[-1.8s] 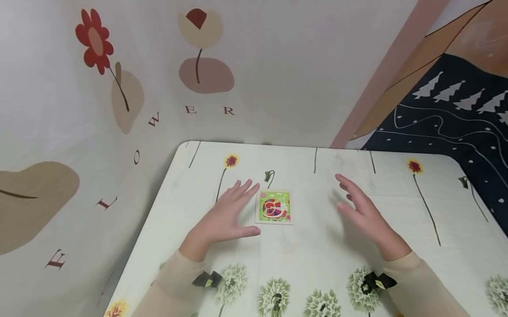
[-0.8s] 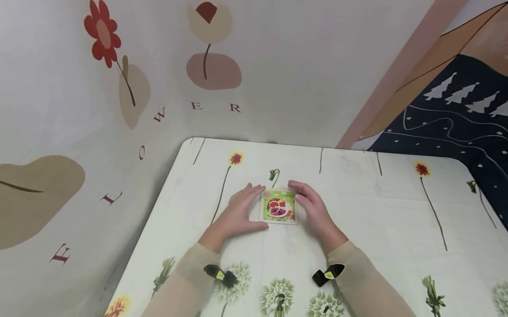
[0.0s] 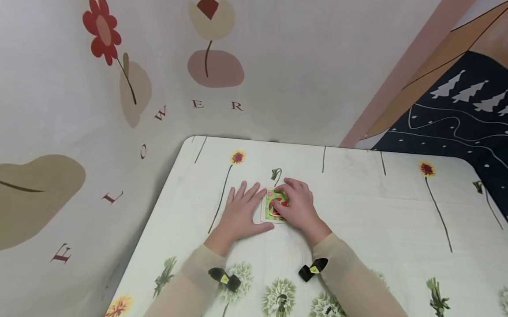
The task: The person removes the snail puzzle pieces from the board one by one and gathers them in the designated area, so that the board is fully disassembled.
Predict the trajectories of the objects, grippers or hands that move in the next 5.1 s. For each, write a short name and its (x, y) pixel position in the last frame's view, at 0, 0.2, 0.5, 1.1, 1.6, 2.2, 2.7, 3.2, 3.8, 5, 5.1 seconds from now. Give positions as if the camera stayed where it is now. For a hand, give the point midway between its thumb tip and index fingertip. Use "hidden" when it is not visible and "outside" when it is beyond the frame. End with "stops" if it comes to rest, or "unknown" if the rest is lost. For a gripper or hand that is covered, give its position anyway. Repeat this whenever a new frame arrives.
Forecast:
green corner puzzle piece with pink spot: (271, 194) (271, 194) (271, 194) (271, 194) (271, 194) (271, 193) (270, 192) (271, 192) (290, 193) (324, 194) (324, 195)
right hand: (266, 197) (266, 197) (266, 196) (267, 194) (267, 195) (266, 195) (265, 193) (265, 193) (278, 193) (320, 193) (320, 193)

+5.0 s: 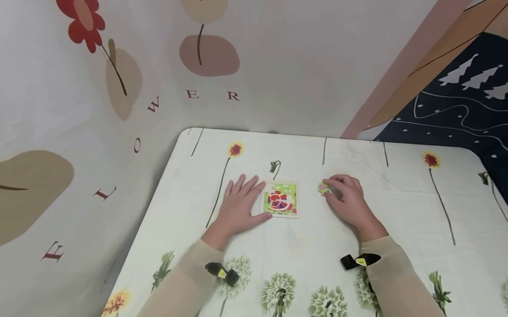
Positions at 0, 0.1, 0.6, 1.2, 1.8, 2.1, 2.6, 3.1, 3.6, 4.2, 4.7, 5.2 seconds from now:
right hand: (320, 187) (320, 187) (320, 187) (306, 187) (278, 191) (273, 192) (275, 191) (274, 191) (274, 190) (272, 189) (268, 194) (269, 192)

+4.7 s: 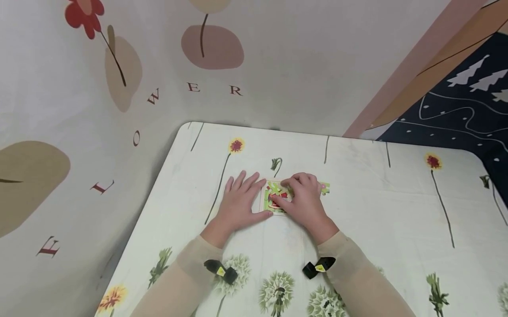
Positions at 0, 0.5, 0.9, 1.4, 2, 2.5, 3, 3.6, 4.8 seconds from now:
green edge puzzle piece: (275, 188) (274, 188) (272, 189) (274, 189) (314, 189) (336, 188) (340, 188) stops
right hand: (269, 192) (270, 190) (265, 192) (268, 192) (310, 190) (333, 189) (338, 189) (337, 188) (290, 191)

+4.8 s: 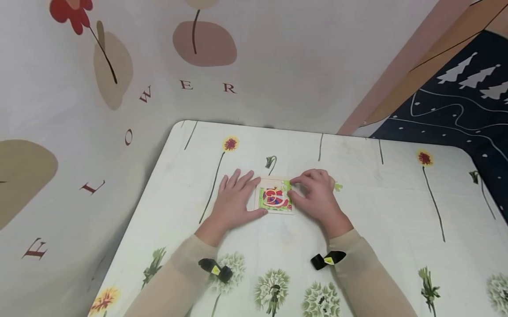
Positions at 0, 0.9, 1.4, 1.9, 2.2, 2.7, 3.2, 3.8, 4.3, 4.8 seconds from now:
green corner puzzle piece: (287, 185) (287, 185) (287, 185) (286, 186) (285, 184) (287, 185) (307, 184) (345, 190) (351, 189) (352, 188)
right hand: (284, 189) (277, 188) (278, 189) (278, 187) (277, 185) (279, 185) (299, 183) (340, 189) (345, 190) (347, 188)

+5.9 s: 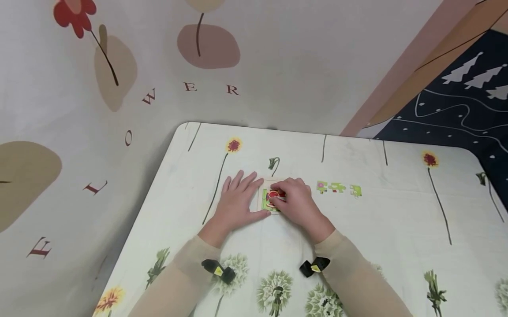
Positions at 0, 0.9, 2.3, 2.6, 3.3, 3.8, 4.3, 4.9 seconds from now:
red and green puzzle piece: (270, 195) (270, 194) (309, 195) (323, 199) stops
right hand: (263, 194) (262, 195) (303, 196) (316, 200) (318, 199) (314, 190) (276, 193) (271, 194)

